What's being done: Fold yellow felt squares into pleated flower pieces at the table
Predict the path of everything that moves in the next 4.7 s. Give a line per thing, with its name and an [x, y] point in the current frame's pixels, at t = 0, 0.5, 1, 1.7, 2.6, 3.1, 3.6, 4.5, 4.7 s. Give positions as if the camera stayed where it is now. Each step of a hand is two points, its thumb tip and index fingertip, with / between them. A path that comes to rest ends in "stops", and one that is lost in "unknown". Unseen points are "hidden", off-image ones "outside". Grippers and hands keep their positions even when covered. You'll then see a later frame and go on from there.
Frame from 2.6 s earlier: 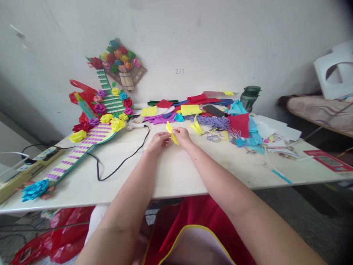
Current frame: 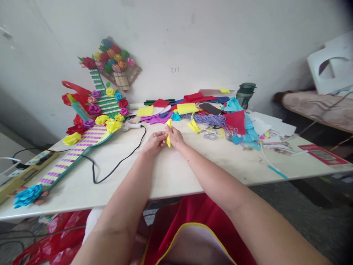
folded yellow felt piece: [169, 133] [171, 134] [168, 133] [166, 131] [159, 127] [158, 128] [160, 129] stops
folded yellow felt piece: [192, 127] [192, 127] [192, 127] [192, 127] [168, 124] [164, 127] [165, 128] [169, 130] [170, 131]
left hand: [170, 135]/[168, 136] [172, 135]/[170, 137] [171, 134]/[167, 136] [168, 132]/[166, 134] [161, 127]/[160, 128] [158, 126]/[158, 127] [161, 128]/[162, 128] [162, 130]/[160, 131] [162, 130]/[161, 132]

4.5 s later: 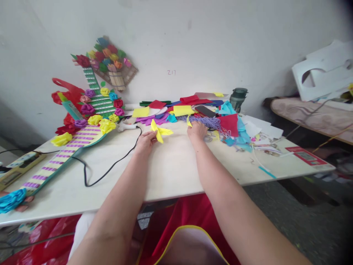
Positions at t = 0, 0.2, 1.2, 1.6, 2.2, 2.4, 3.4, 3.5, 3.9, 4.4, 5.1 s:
folded yellow felt piece: [157, 132] [157, 132] [159, 133] [159, 132] [150, 128] stops
folded yellow felt piece: [189, 124] [189, 125] [164, 137] stops
left hand: [158, 131]/[156, 133] [158, 131]/[157, 133] [160, 133]/[158, 134] [158, 134]/[158, 133] [150, 128]/[151, 126] stops
right hand: [191, 126]/[191, 124] [193, 129]/[195, 128] [170, 134]/[172, 133] [169, 136]/[171, 136] [168, 132]/[172, 133] [169, 133]/[173, 132] [169, 134]/[172, 133] [168, 134]/[171, 133] [168, 133]/[171, 132] [169, 134]/[171, 132] [168, 136]/[166, 132]

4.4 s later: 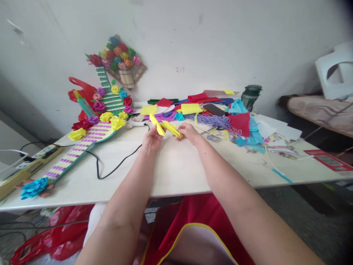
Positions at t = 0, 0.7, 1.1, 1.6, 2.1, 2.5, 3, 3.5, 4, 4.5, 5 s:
folded yellow felt piece: [157, 125] [158, 125] [158, 125] [159, 126] [161, 126] [161, 127] [164, 128] [167, 129] stops
left hand: [155, 124]/[157, 122] [157, 125]/[158, 121] [157, 125]/[159, 122] [158, 125]/[160, 125] [160, 125]/[161, 125] [161, 126]/[162, 126] [164, 129]/[166, 128] [166, 130]/[168, 130] stops
right hand: [177, 132]/[179, 130] [175, 134]/[174, 130] [174, 135]/[171, 129] [170, 136]/[172, 136] [172, 133]/[174, 132] [173, 132]/[174, 132] [172, 132]/[176, 132] [173, 132]/[173, 131] [174, 129]/[174, 131] [175, 129]/[172, 131] [174, 132]/[173, 132]

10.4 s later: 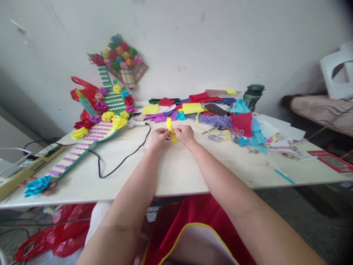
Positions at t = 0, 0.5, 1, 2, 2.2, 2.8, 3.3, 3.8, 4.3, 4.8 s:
left hand: [172, 131]/[171, 132] [174, 130]/[171, 132] [170, 130]/[171, 130] [167, 129]/[169, 129] stops
right hand: [175, 129]/[174, 134] [174, 130]/[171, 132] [175, 124]/[171, 121] [172, 126]/[172, 119] [169, 139]/[166, 122] [168, 143]/[165, 123] stops

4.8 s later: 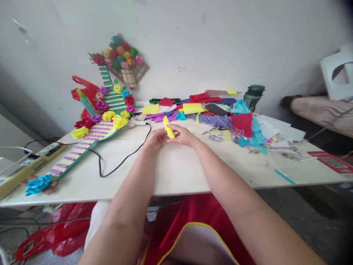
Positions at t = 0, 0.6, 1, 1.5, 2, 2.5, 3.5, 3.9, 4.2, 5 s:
folded yellow felt piece: [169, 128] [168, 128] [168, 128] [170, 129] [173, 128] [176, 129] [177, 137] [177, 133] [173, 131] [176, 136]
folded yellow felt piece: [169, 128] [169, 128] [169, 128] [171, 129] [174, 128] [176, 129] [177, 137] [177, 133] [173, 131] [176, 136]
folded yellow felt piece: [170, 128] [170, 128] [169, 128] [171, 129] [175, 128] [177, 130] [178, 137] [178, 133] [173, 131] [176, 136]
left hand: [167, 131]/[171, 128] [167, 132]/[170, 129] [167, 131]/[169, 129] [169, 133]/[170, 131] [172, 132]/[172, 130] [175, 136]/[172, 133] [173, 141]/[175, 139] [172, 139]/[172, 136] [174, 134]/[171, 133] [177, 131]/[176, 134]
right hand: [168, 141]/[164, 125] [167, 141]/[164, 126] [170, 131]/[168, 124] [171, 132]/[173, 132] [173, 128]/[174, 119] [178, 130]/[178, 119] [179, 121]/[174, 128] [185, 118]/[180, 123] [178, 124]/[177, 125] [176, 129]/[177, 130]

